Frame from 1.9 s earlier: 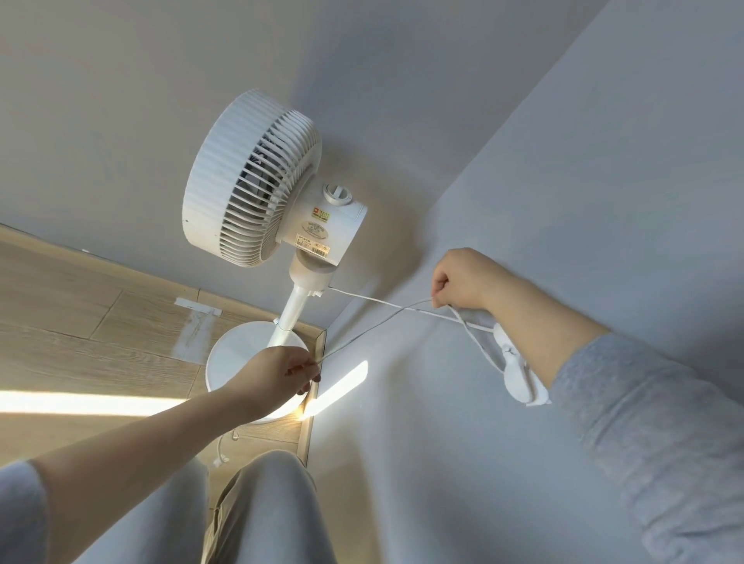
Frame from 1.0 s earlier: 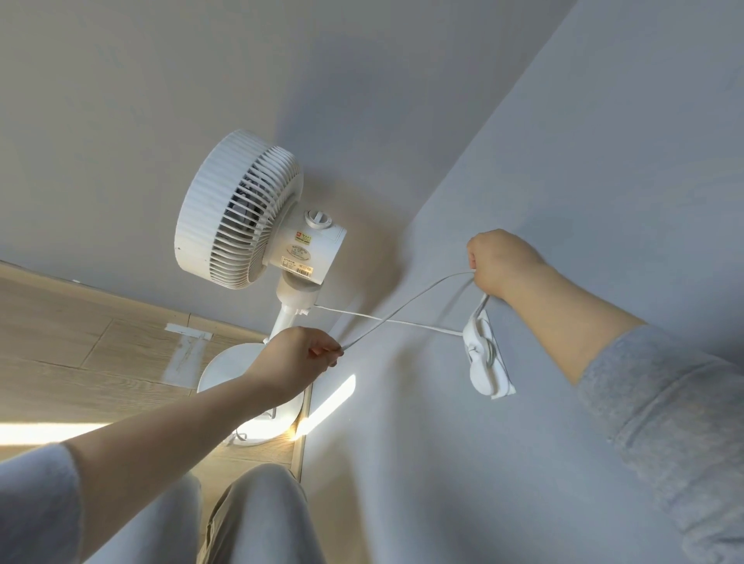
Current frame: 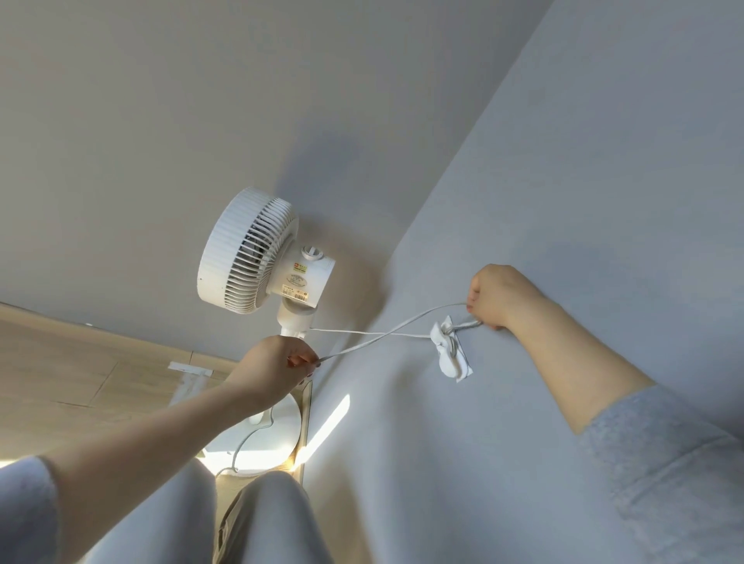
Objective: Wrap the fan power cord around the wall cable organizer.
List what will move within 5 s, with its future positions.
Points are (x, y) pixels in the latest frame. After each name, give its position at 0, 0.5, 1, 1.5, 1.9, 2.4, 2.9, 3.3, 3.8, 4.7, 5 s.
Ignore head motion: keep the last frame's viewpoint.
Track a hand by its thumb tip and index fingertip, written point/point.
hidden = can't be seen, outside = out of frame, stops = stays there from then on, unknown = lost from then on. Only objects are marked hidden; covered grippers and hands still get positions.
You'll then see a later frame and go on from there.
white fan power cord: (395, 329) (387, 383) (380, 415) (375, 396) (364, 386) (355, 373) (367, 329) (373, 326) (379, 321) (379, 359) (388, 386)
left hand: (311, 363)/(318, 363) (294, 390)/(303, 394) (291, 410)/(300, 414) (291, 410)/(287, 418) (285, 387)/(281, 391) (300, 381)/(298, 386) (311, 365)/(318, 377) (317, 367)/(315, 385) (321, 355)/(326, 362) (302, 367)/(309, 374) (312, 385)/(315, 391)
right hand: (484, 301)/(477, 305) (480, 364)/(471, 363) (472, 413)/(466, 424) (432, 408)/(427, 402) (407, 378)/(403, 372) (395, 374)/(382, 374) (407, 321)/(394, 316) (422, 309)/(423, 314) (444, 297)/(443, 307) (472, 358)/(461, 359) (465, 374)/(450, 373)

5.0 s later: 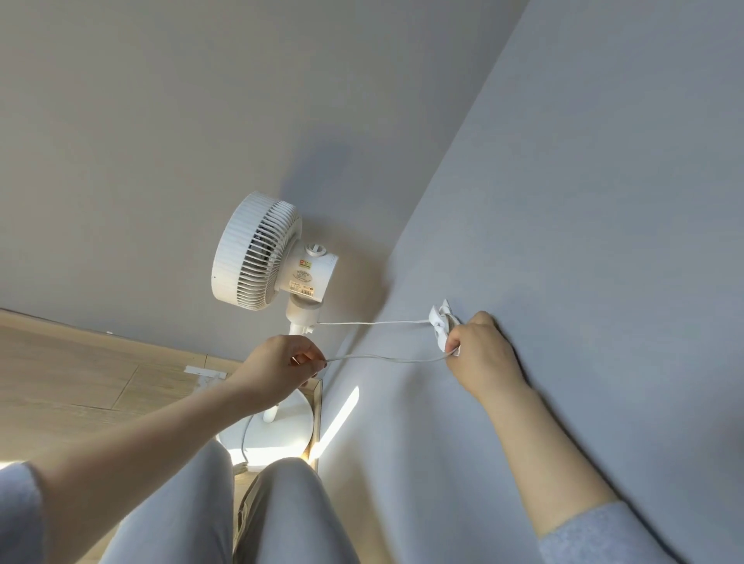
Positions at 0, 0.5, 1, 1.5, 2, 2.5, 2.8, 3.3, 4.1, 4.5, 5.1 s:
white fan power cord: (389, 359) (394, 390) (383, 366) (365, 353) (367, 329) (376, 315) (381, 313) (390, 311) (389, 366) (391, 388) (379, 369)
left hand: (320, 360)/(323, 365) (332, 390)/(333, 406) (326, 390)/(321, 399) (323, 368)/(322, 375) (325, 368)/(324, 382) (325, 363)/(329, 370) (323, 350)/(330, 358) (320, 343)/(330, 347) (315, 364)/(321, 367) (325, 382)/(330, 388) (318, 387)/(322, 394)
right hand: (460, 347)/(446, 348) (445, 393)/(444, 384) (411, 372)/(417, 364) (398, 349)/(393, 354) (407, 315)/(400, 319) (430, 290)/(425, 292) (445, 276)/(442, 274) (457, 290)/(459, 283) (463, 362)/(445, 356) (445, 388)/(446, 377) (411, 371)/(420, 376)

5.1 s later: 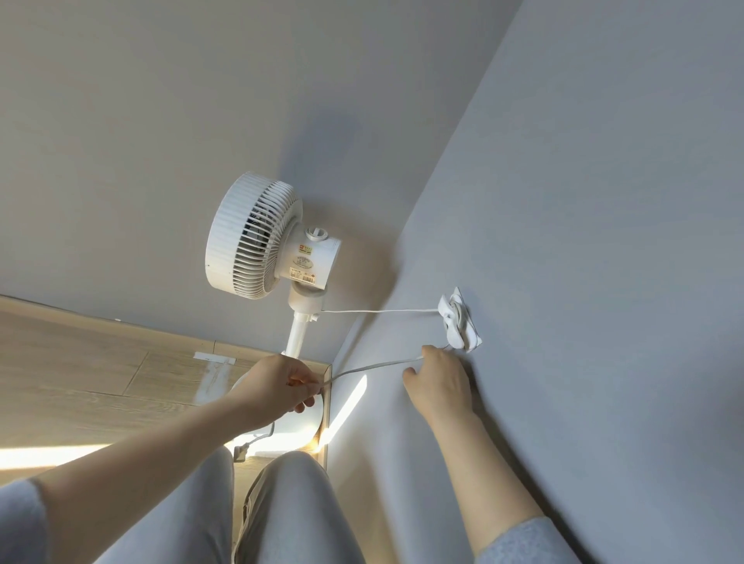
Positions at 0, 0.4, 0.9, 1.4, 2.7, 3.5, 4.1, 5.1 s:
white fan power cord: (381, 365) (370, 343) (373, 315) (382, 305) (389, 339) (392, 368) (380, 347) (372, 313)
left hand: (315, 385)/(320, 393) (320, 365)/(323, 371) (325, 359)/(327, 371) (317, 348)/(324, 358) (319, 347)/(320, 354) (328, 373)/(332, 380) (322, 373)/(323, 378) (319, 349)/(323, 356)
right hand: (417, 366)/(427, 373) (403, 348)/(400, 347) (417, 302)/(412, 302) (439, 279)/(435, 275) (471, 320)/(469, 324) (453, 374)/(452, 381) (419, 356)/(416, 363) (422, 295)/(418, 296)

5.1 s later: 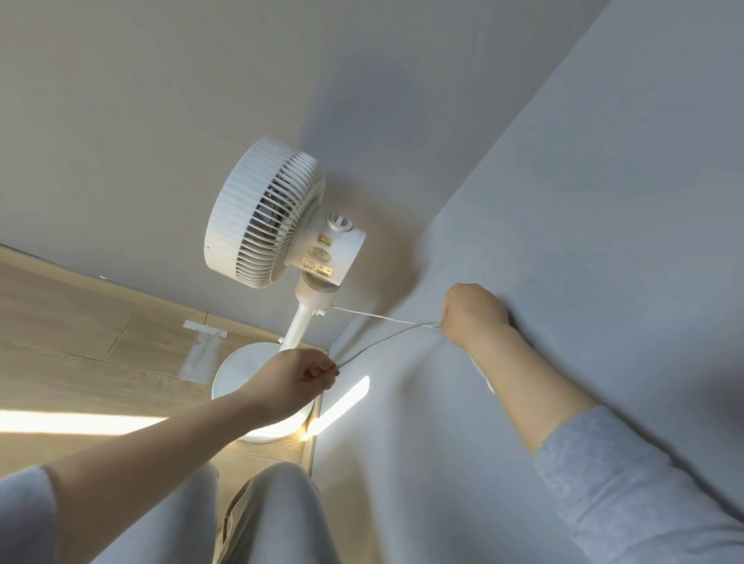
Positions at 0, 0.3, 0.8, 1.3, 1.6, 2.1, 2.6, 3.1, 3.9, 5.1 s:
white fan power cord: (398, 333) (411, 327) (420, 306) (438, 308) (443, 301) (438, 362) (446, 437) (444, 420) (458, 385) (473, 346)
left hand: (332, 371)/(336, 379) (332, 370)/(343, 368) (358, 346)/(365, 343) (367, 332)/(375, 328) (367, 319)/(376, 314) (359, 352)/(369, 346) (395, 422)/(392, 423) (380, 435)/(376, 438) (385, 386)/(382, 402) (459, 298)/(466, 307)
right hand: (459, 318)/(452, 316) (464, 321)/(465, 310) (499, 292)/(489, 291) (515, 295)/(507, 291) (526, 295)/(516, 288) (536, 371)/(520, 366) (513, 441)/(505, 422) (465, 431)/(476, 391) (444, 442)/(446, 416) (429, 443)/(432, 418)

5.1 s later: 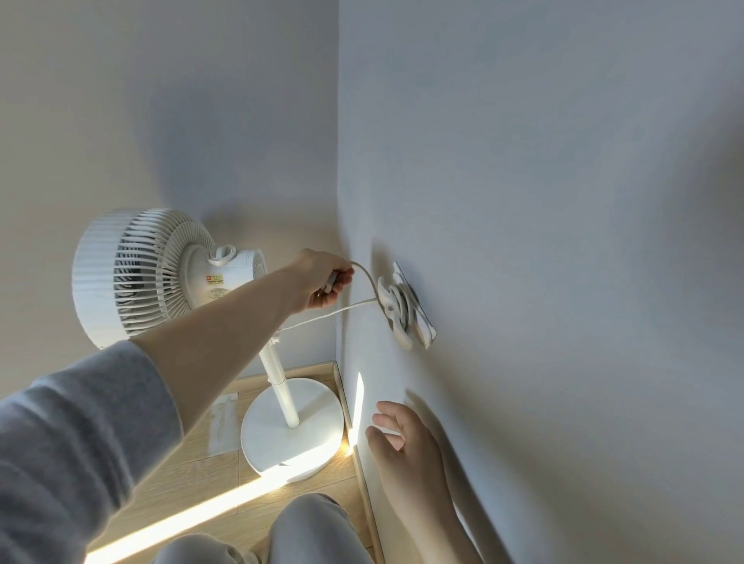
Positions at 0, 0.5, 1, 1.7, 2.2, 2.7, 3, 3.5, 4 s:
white fan power cord: (384, 307) (398, 304) (417, 323) (406, 311) stops
left hand: (348, 268)/(354, 274) (388, 242)/(393, 258) (409, 282)/(409, 312) (431, 339)/(431, 359) (434, 348)/(426, 366) (435, 355)/(430, 363) (435, 358)/(431, 367) (429, 352)/(434, 361) (428, 368)/(418, 364)
right hand: (373, 426)/(370, 400) (374, 427)/(373, 400) (375, 430)/(376, 403) (374, 438)/(377, 410) (377, 442)/(378, 413) (378, 454)/(379, 426) (381, 471)/(381, 441) (383, 483)/(382, 452) (384, 482)/(383, 454)

